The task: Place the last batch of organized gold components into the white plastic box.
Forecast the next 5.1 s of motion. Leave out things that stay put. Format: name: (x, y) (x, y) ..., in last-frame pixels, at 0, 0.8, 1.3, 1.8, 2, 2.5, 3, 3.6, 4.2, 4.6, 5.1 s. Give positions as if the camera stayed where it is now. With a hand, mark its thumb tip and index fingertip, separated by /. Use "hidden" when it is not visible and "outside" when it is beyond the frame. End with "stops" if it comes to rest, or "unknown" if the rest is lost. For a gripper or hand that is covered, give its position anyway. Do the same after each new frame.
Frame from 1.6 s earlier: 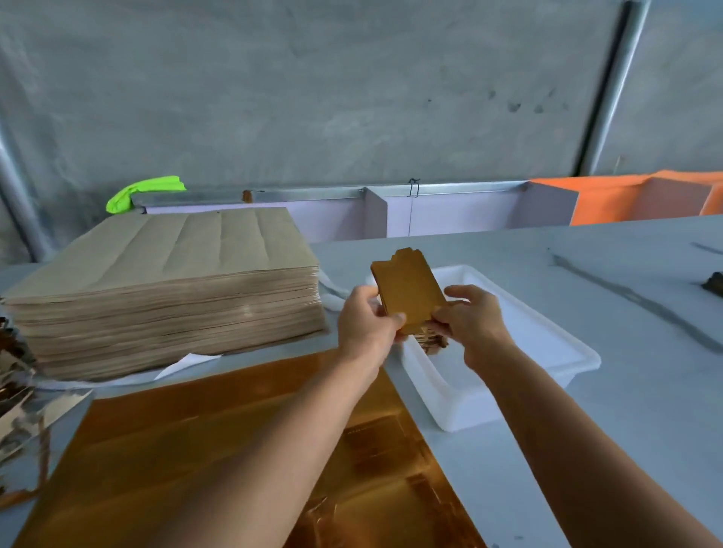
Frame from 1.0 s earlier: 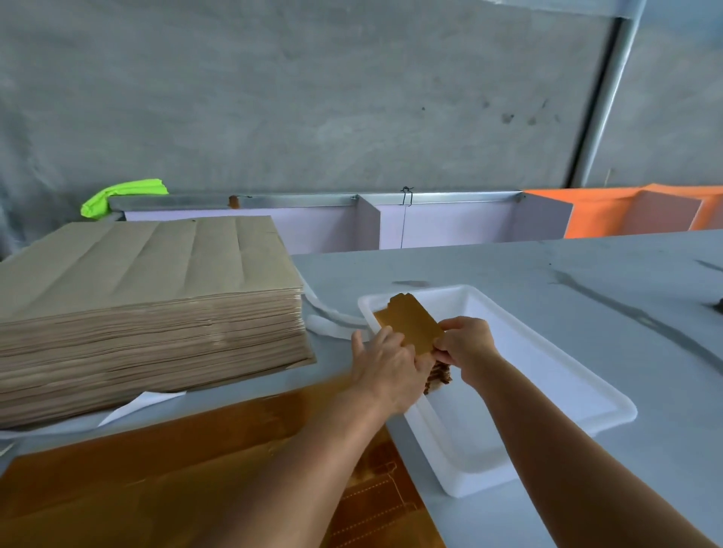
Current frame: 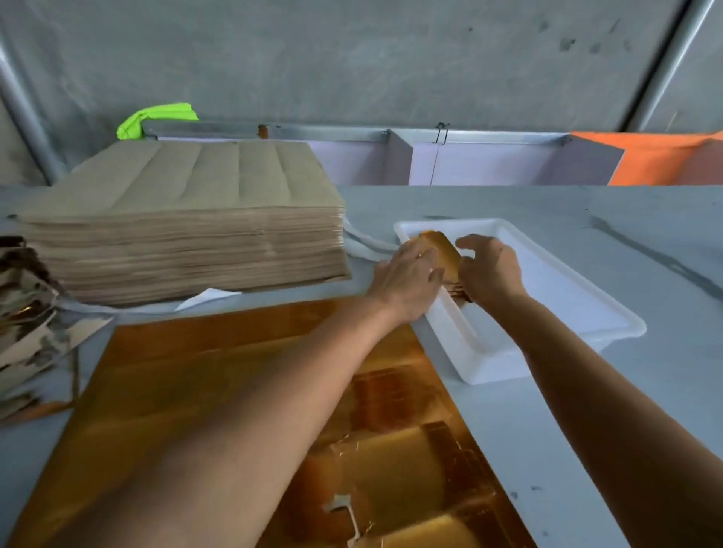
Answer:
left hand: (439, 266)/(435, 263) (313, 517)/(336, 468) (332, 485)/(341, 483) (360, 532)/(366, 439) (368, 501)/(366, 442) (240, 470)/(228, 490) outside (204, 455)/(210, 383) outside/(356, 505) outside/(342, 509) outside/(343, 509)
right hand: (467, 261)/(459, 251) (341, 518)/(334, 513) (355, 491)/(341, 492) (370, 469)/(366, 467) (345, 470)/(341, 484) (287, 498)/(273, 500) (292, 517)/(274, 525) (324, 497)/(307, 501) (405, 476)/(412, 436) (438, 491)/(473, 470) (480, 477)/(486, 430)

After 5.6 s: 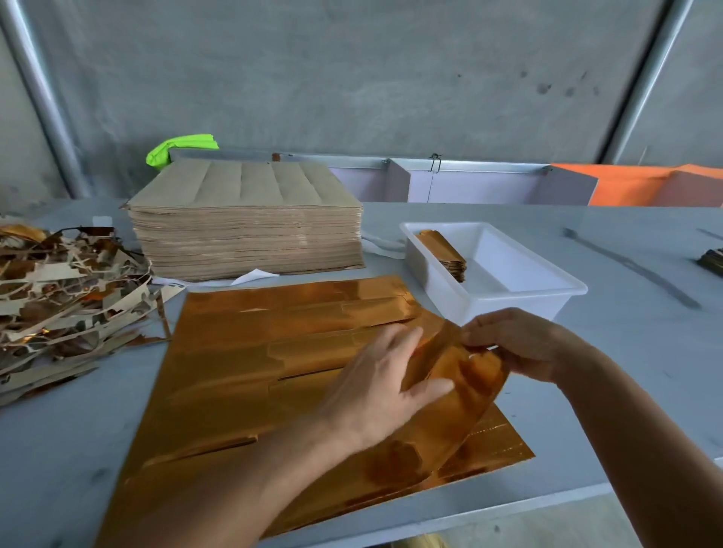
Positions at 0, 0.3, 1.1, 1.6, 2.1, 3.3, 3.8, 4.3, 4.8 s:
large gold die-cut sheet: (311, 379) (307, 380) (292, 380) (281, 379) (289, 381) (286, 384) (306, 378) stops
fanned bunch of gold cutouts: hidden hidden (430, 362) (404, 364) (459, 324) (513, 350) (479, 360) stops
left hand: (464, 392)/(426, 321) (453, 337)/(440, 338) (364, 324)/(367, 326) (372, 316)/(354, 307) (354, 327)/(353, 314) (270, 318)/(280, 336) (382, 342)/(356, 317) (329, 293)/(331, 300) (387, 386)/(326, 385)
right hand: (456, 340)/(454, 346) (444, 308)/(424, 331) (448, 346)/(432, 359) (416, 361)/(406, 370) (482, 345)/(468, 274) (524, 371)/(505, 373) (504, 374)/(502, 327) (486, 351)/(493, 333) (491, 355)/(494, 335)

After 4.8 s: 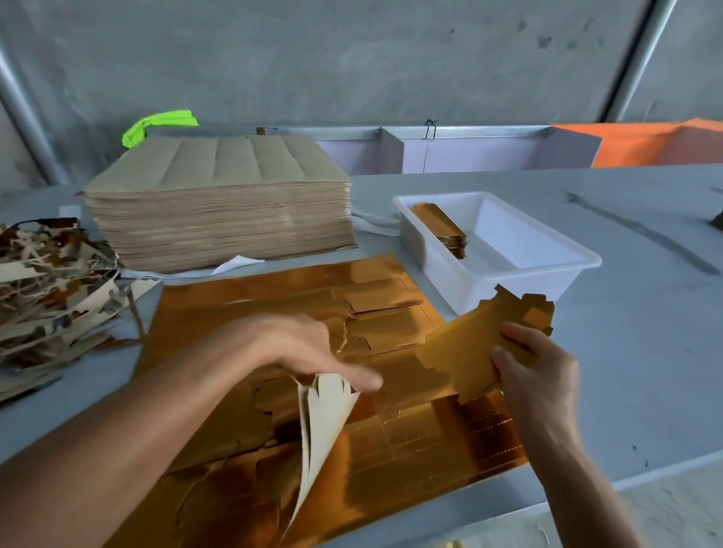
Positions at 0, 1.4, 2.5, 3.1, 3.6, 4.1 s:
large gold die-cut sheet: (288, 379) (217, 361) (235, 367) (224, 369) (221, 360) (225, 359)
fanned bunch of gold cutouts: (486, 342) (336, 287) (408, 250) (423, 267) (380, 251) (377, 268)
left hand: (381, 386)/(315, 386) (148, 265)/(151, 234) (285, 222)/(283, 232) (283, 255)/(283, 264) (356, 270)/(346, 277) (352, 272)/(336, 228)
right hand: (498, 341)/(501, 318) (377, 303)/(360, 294) (406, 224)/(413, 265) (431, 261)/(426, 275) (388, 255)/(370, 229) (393, 252)/(380, 266)

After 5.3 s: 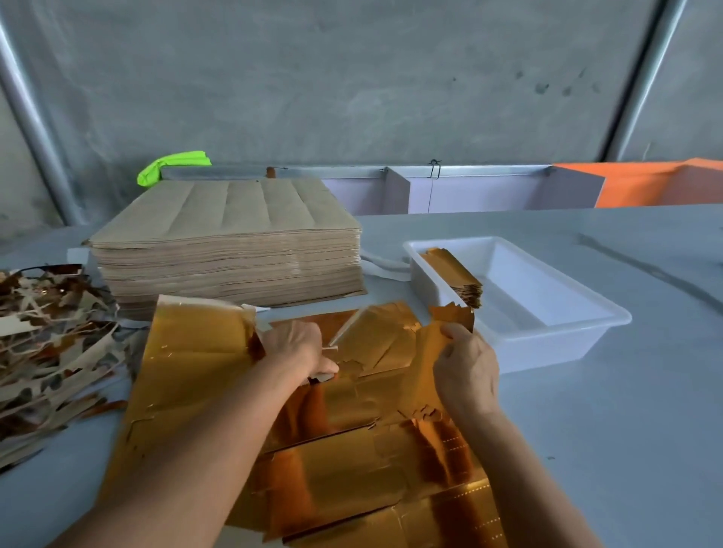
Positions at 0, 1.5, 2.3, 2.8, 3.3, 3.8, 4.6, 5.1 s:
large gold die-cut sheet: (220, 412) (185, 526) outside (208, 490) (254, 547) outside (205, 519) outside
fanned bunch of gold cutouts: (435, 356) (474, 345) (427, 431) (333, 489) (271, 435) (277, 414) (300, 345) (361, 366)
left hand: (340, 362)/(307, 353) (243, 303)/(247, 316) outside/(274, 442) (227, 402)/(201, 394) (250, 526)/(256, 478) outside/(197, 498) (280, 326)/(273, 305) (278, 392)/(280, 385)
right hand: (458, 348)/(445, 327) (491, 347)/(486, 341) (444, 407)/(421, 386) (342, 463)/(329, 437) (305, 491)/(289, 481) (316, 473)/(295, 472) (237, 427)/(271, 378) (381, 348)/(383, 385)

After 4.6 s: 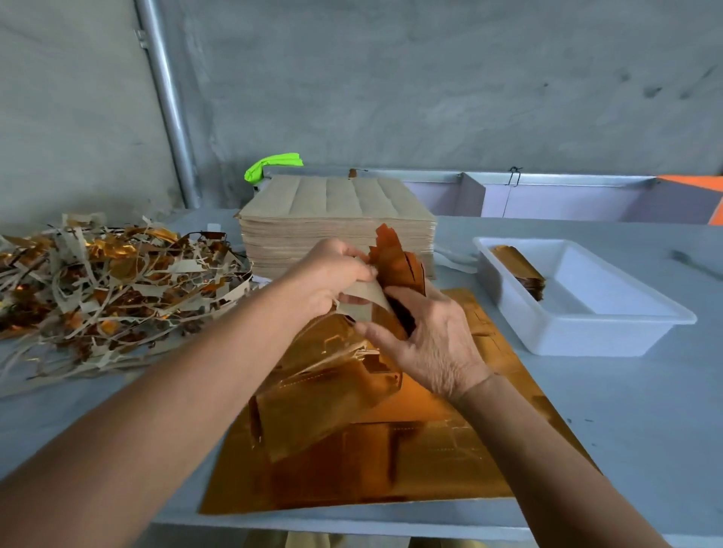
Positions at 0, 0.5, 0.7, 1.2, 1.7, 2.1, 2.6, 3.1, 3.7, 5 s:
large gold die-cut sheet: (328, 379) (346, 403) (360, 368) (412, 394) (395, 412) (402, 414) (407, 409) (378, 409) (382, 422) (378, 399)
fanned bunch of gold cutouts: (398, 277) (433, 308) (518, 316) (510, 331) (562, 368) (564, 393) (517, 371) (516, 349) (500, 356) (540, 348)
left hand: (379, 273)/(374, 259) (374, 315)/(376, 311) (272, 283)/(281, 294) (478, 282)/(422, 259) (463, 394)/(421, 420) (492, 409)/(476, 370) (464, 358)/(463, 358) (480, 427)/(458, 413) (439, 369)/(423, 352) (386, 348)/(388, 345)
right hand: (359, 315)/(375, 299) (449, 298)/(448, 321) (538, 312)/(534, 316) (484, 341)/(488, 328) (581, 352)/(593, 334) (583, 375)/(592, 357) (521, 358)/(504, 364) (536, 338)/(531, 359) (519, 345)/(521, 299) (555, 332)/(559, 306)

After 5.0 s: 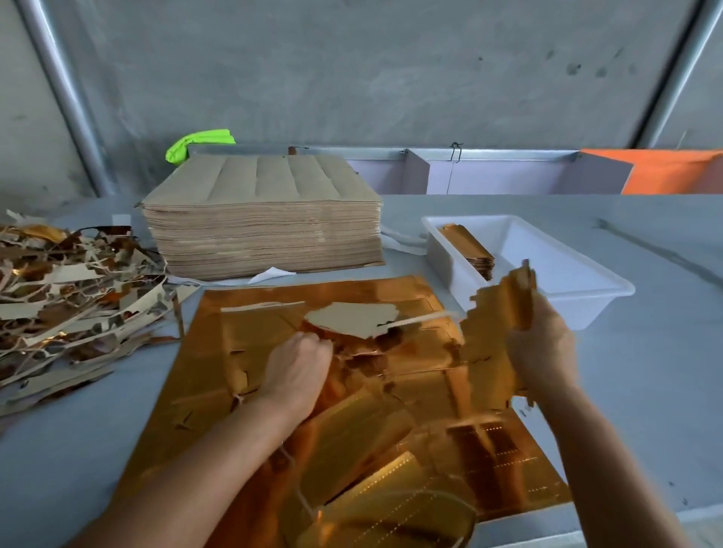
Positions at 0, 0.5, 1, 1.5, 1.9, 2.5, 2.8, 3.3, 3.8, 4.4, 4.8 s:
large gold die-cut sheet: (333, 435) (333, 435) (333, 435) (333, 435) (333, 435) (333, 435) (333, 435) (333, 435) (333, 435) (333, 435) (310, 424)
fanned bunch of gold cutouts: (497, 336) (478, 328) (454, 334) (446, 269) (415, 274) (493, 283) (447, 290) (410, 304) (389, 280) (519, 277) (498, 308)
left hand: (334, 351)/(336, 347) (367, 348)/(351, 326) (345, 319)/(336, 335) (326, 205)/(333, 217) (366, 231)/(375, 240) (234, 271)/(254, 274) (345, 308)/(326, 267) (322, 289)/(314, 286) (360, 271)/(353, 277) (378, 328)/(360, 313) (451, 485)/(431, 424)
right hand: (512, 319)/(514, 290) (497, 316)/(501, 289) (466, 321)/(480, 277) (469, 262)/(445, 200) (403, 252)/(395, 238) (507, 274)/(495, 286) (451, 293)/(450, 275) (419, 309)/(417, 312) (387, 255)/(373, 281) (513, 282)/(509, 279) (497, 309)/(505, 307)

